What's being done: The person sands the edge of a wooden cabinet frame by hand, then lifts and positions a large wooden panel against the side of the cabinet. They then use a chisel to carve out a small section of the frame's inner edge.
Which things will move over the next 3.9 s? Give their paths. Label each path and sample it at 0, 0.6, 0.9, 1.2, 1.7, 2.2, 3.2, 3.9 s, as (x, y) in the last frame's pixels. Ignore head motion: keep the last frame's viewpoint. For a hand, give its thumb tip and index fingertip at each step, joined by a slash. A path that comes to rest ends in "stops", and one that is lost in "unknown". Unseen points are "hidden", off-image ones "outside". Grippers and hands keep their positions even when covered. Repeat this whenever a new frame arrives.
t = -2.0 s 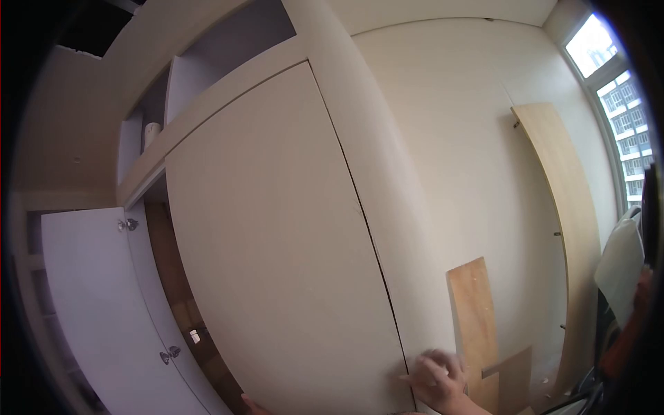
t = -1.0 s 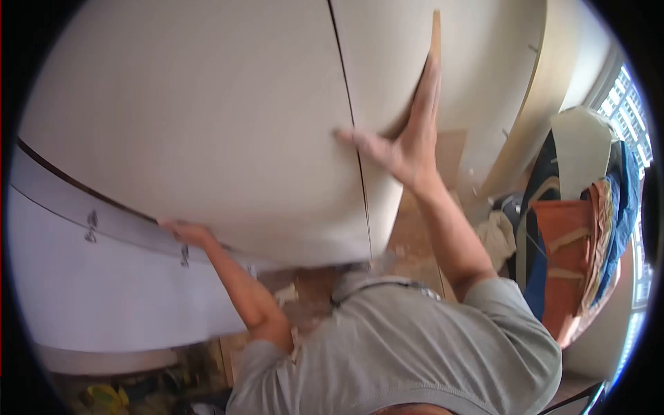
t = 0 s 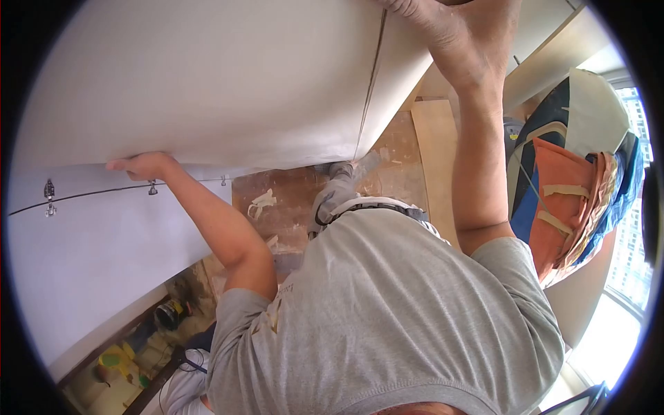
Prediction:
large cream wooden panel: (228, 67) (228, 74) (229, 73) (235, 67) hidden hidden hidden (104, 7)
left hand: (108, 166)/(127, 138) (122, 165)/(137, 138) (121, 166)/(139, 138) (122, 164)/(141, 136) (122, 166)/(133, 140) (141, 159)/(136, 159) (41, 156)/(59, 132) (34, 168)/(52, 139)

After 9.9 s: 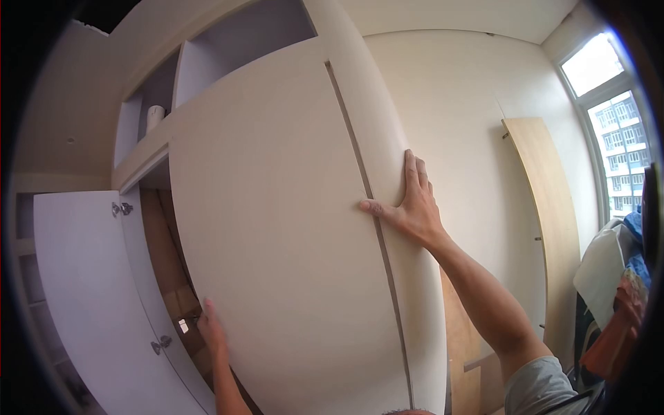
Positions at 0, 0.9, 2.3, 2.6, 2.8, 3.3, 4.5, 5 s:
large cream wooden panel: (285, 265) (298, 299) hidden hidden (300, 274) (288, 269) (282, 272) (269, 275)
right hand: (363, 205)/(412, 151) (393, 179)/(416, 157) unknown

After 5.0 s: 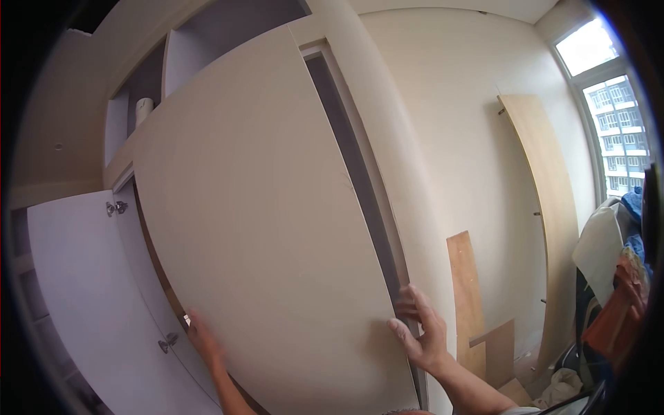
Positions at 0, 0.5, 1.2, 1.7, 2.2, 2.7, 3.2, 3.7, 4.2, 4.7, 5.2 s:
large cream wooden panel: (275, 259) (225, 279) (367, 307) (478, 307) (637, 262) (627, 200) (542, 269) (532, 265) (529, 255) (553, 172) (543, 182)
left hand: (190, 309)/(204, 312) (160, 334)/(173, 330) (203, 330)/(202, 318) (340, 302)/(341, 305) (567, 253)/(551, 260) (554, 226)/(538, 233) (516, 201)/(513, 192) (485, 187)/(483, 182) (503, 177)/(495, 180) (521, 189)/(519, 198) (514, 213)/(503, 217)
right hand: (390, 320)/(410, 285) (364, 377)/(380, 375) (461, 382)/(465, 370) (635, 275)/(620, 280) unknown

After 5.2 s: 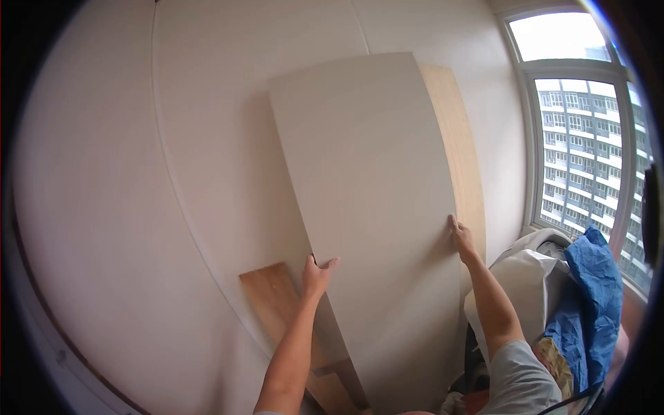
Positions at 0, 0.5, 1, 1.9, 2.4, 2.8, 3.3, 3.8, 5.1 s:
large cream wooden panel: (379, 228) (361, 260) (136, 386) stops
small gray sanding block: hidden hidden hidden hidden hidden outside (130, 414) (120, 414) outside
left hand: (337, 256)/(321, 255) (334, 333)/(319, 330) outside unknown
right hand: (452, 212)/(450, 231) (457, 277)/(456, 274) outside (128, 403)/(131, 378) (143, 400)/(140, 375) unknown

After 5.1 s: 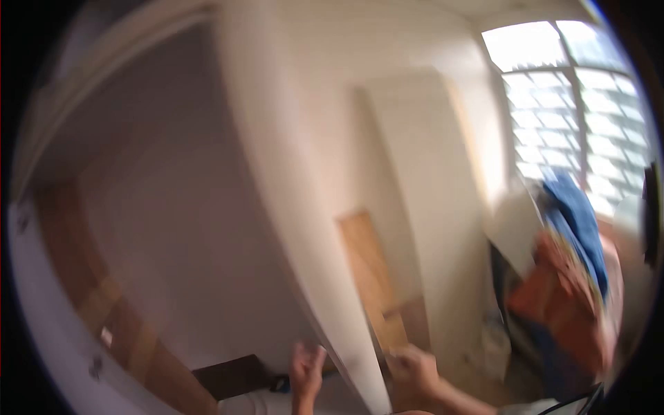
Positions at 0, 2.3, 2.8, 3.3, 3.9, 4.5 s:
small gray sanding block: (394, 360) outside hidden hidden hidden hidden
slim metal chisel: hidden hidden hidden hidden (436, 371) (224, 83)

